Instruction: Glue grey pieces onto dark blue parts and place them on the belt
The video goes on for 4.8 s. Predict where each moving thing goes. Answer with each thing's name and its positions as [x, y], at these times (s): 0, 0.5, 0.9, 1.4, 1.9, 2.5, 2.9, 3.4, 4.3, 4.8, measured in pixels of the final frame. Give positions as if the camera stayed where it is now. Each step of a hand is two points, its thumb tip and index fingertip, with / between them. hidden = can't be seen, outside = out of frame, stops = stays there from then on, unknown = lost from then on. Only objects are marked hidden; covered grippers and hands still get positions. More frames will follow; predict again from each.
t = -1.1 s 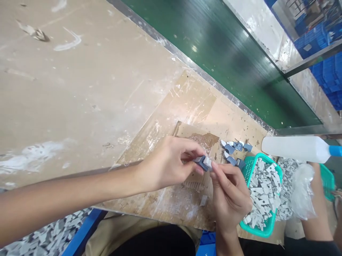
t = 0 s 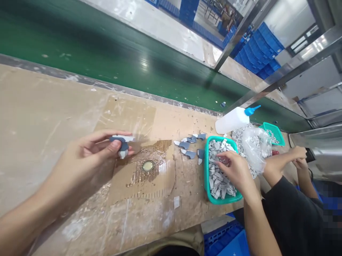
dark blue plastic part: [120, 144] [125, 62] [129, 73] outside stops
dark blue plastic part: [184, 145] [184, 145] [184, 145] [185, 147] [151, 128] [100, 143] [108, 147] [132, 176] [135, 168] [107, 104]
small grey plastic piece: [128, 139] [132, 66] [122, 65] [110, 63] stops
small grey plastic piece: hidden hidden [242, 187] [197, 196] [130, 183] [54, 192] [53, 192] [14, 195] [78, 174] [120, 105]
left hand: [130, 144]/[129, 134] [135, 63]/[124, 60] [162, 90]/[160, 83] [183, 147]/[189, 142] [154, 139]/[152, 132] [105, 148]/[108, 144] [114, 152]/[117, 145] [135, 182]/[137, 176] [136, 174]/[141, 160] [120, 111]/[112, 101]
right hand: [218, 161]/[215, 157] [215, 157]/[215, 157] [228, 191]/[223, 189] [193, 198]/[189, 186] [168, 178]/[166, 169] [150, 177]/[134, 173] [150, 177]/[133, 173] [157, 178]/[144, 172] [146, 173]/[131, 164] [236, 158]/[232, 154]

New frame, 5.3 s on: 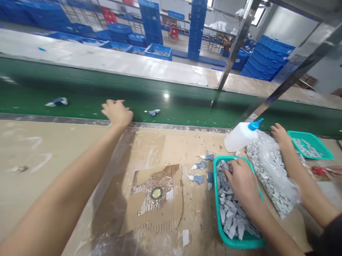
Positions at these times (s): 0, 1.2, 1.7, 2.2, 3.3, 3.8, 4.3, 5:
dark blue plastic part: [154, 112] [131, 185] [119, 179] [118, 181] [128, 208] [133, 205] [140, 194] [146, 116]
small grey plastic piece: hidden [148, 196] [134, 200] [130, 202] [118, 208] [116, 205] [134, 196] [151, 118]
left hand: [137, 106]/[131, 105] [139, 191]/[142, 176] [121, 185]/[130, 165] [126, 186]/[126, 181] [143, 209]/[143, 205] [146, 210]/[145, 205] [142, 195]/[144, 187] [148, 117]/[145, 116]
right hand: [225, 167]/[227, 168] [161, 196]/[167, 187] [161, 199]/[150, 192] [158, 203]/[145, 200] [159, 206]/[143, 201] [161, 209]/[136, 205] [161, 204]/[153, 188] [223, 178]/[227, 179]

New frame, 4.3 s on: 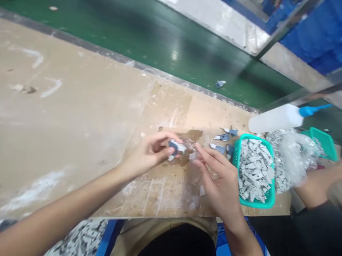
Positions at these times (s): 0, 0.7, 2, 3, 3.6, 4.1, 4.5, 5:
dark blue plastic part: [174, 147] [178, 65] [89, 35] stops
dark blue plastic part: [220, 84] [220, 84] [165, 116] [179, 121] [192, 158] [187, 155] [179, 151] [168, 117]
small grey plastic piece: [181, 148] [172, 69] [90, 16] stops
small grey plastic piece: hidden hidden [190, 147] [211, 147] [211, 159] [195, 153] [178, 148] [167, 110]
left hand: [181, 149]/[180, 142] [177, 66]/[172, 63] [168, 119]/[164, 106] [166, 128]/[171, 122] [180, 159]/[186, 158] [177, 156]/[185, 150] [191, 156]/[193, 150] [188, 118]/[191, 109]
right hand: [201, 162]/[196, 146] [243, 154]/[245, 155] [195, 156]/[190, 149] [189, 160]/[180, 151] [199, 163]/[189, 155] [193, 161]/[176, 149] [202, 160]/[188, 148] [277, 170]/[278, 157]

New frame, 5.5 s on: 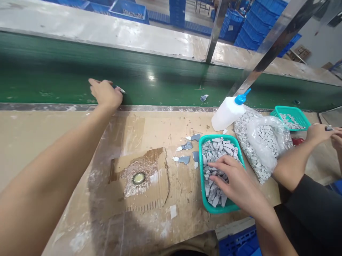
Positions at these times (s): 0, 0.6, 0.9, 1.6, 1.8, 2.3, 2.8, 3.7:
dark blue plastic part: [116, 88] [87, 86] stops
dark blue plastic part: [184, 159] [185, 162] [183, 160] [131, 170] [119, 158] [112, 146] [119, 147] [144, 185]
small grey plastic piece: [122, 91] [100, 87] stops
small grey plastic piece: hidden hidden [217, 159] [180, 177] [169, 170] [162, 168] [158, 170] [163, 177]
left hand: [131, 86]/[121, 84] [186, 168]/[189, 161] [186, 166]/[185, 160] [115, 182]/[130, 171] [102, 171]/[111, 165] [88, 163]/[93, 160] [91, 166]/[97, 162] [117, 203]/[118, 193]
right hand: [212, 174]/[206, 164] [213, 172]/[210, 177] [220, 156]/[221, 159] [142, 198]/[141, 179] [135, 188]/[137, 170] [140, 187]/[134, 179] [138, 189]/[122, 187] [133, 193]/[111, 189]

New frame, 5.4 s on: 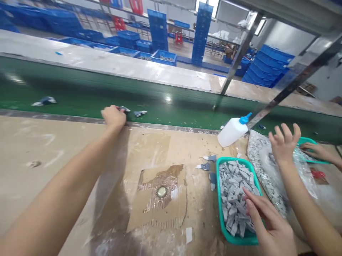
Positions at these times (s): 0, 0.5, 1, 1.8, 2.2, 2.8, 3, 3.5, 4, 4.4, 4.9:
dark blue plastic part: [122, 109] [101, 108] stops
dark blue plastic part: [139, 113] [132, 112] [148, 164] [156, 167] [161, 163] [170, 163] [173, 173] [181, 200] [179, 198] [165, 193] [126, 109]
small grey plastic piece: [127, 110] [115, 108] [101, 106] stops
small grey plastic piece: hidden hidden [232, 172] [200, 187] [196, 181] [194, 181] [205, 180] [201, 195] [188, 192] [169, 188] [131, 109]
left hand: [133, 106]/[125, 110] [142, 113]/[138, 112] [154, 165]/[153, 152] [144, 180]/[147, 173] [142, 179]/[146, 174] [140, 185]/[145, 180] [148, 191]/[151, 184] [156, 213]/[160, 202] [155, 211]/[159, 203] [157, 205]/[162, 190] [144, 107]/[135, 111]
right hand: [246, 204]/[241, 192] [226, 173]/[221, 167] [230, 172]/[228, 170] [168, 196]/[166, 190] [164, 198]/[157, 192] [162, 202]/[149, 198] [166, 195]/[163, 189] [166, 202]/[153, 197] [168, 204]/[146, 197] [167, 199]/[148, 190] [253, 195]/[245, 183]

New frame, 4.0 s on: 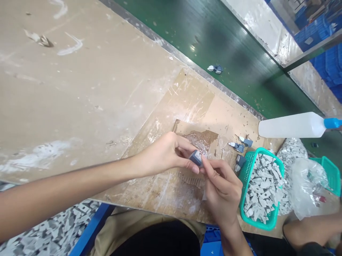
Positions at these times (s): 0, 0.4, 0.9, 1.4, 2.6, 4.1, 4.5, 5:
dark blue plastic part: [196, 159] [180, 146] [161, 22] [137, 7] [137, 7] hidden hidden hidden
dark blue plastic part: [216, 69] [216, 69] [216, 69] [216, 50] [196, 131] [199, 148] [200, 161] [199, 159]
small grey plastic piece: [198, 155] [181, 143] [165, 27] [144, 9] [144, 9] hidden hidden hidden
small grey plastic piece: hidden hidden hidden hidden [210, 160] [217, 157] [206, 160] [203, 156]
left hand: [203, 175]/[204, 167] [204, 169]/[205, 153] [215, 27]/[195, 27] [217, 68]/[207, 55] [200, 123]/[209, 125] [201, 158]/[202, 148] [202, 166]/[208, 161] [199, 165]/[204, 158]
right hand: [210, 171]/[200, 158] [213, 168]/[202, 151] [299, 204]/[298, 192] [260, 152]/[261, 164] [210, 165]/[208, 155] [218, 167]/[220, 156] [214, 171]/[210, 162] [214, 170]/[207, 158]

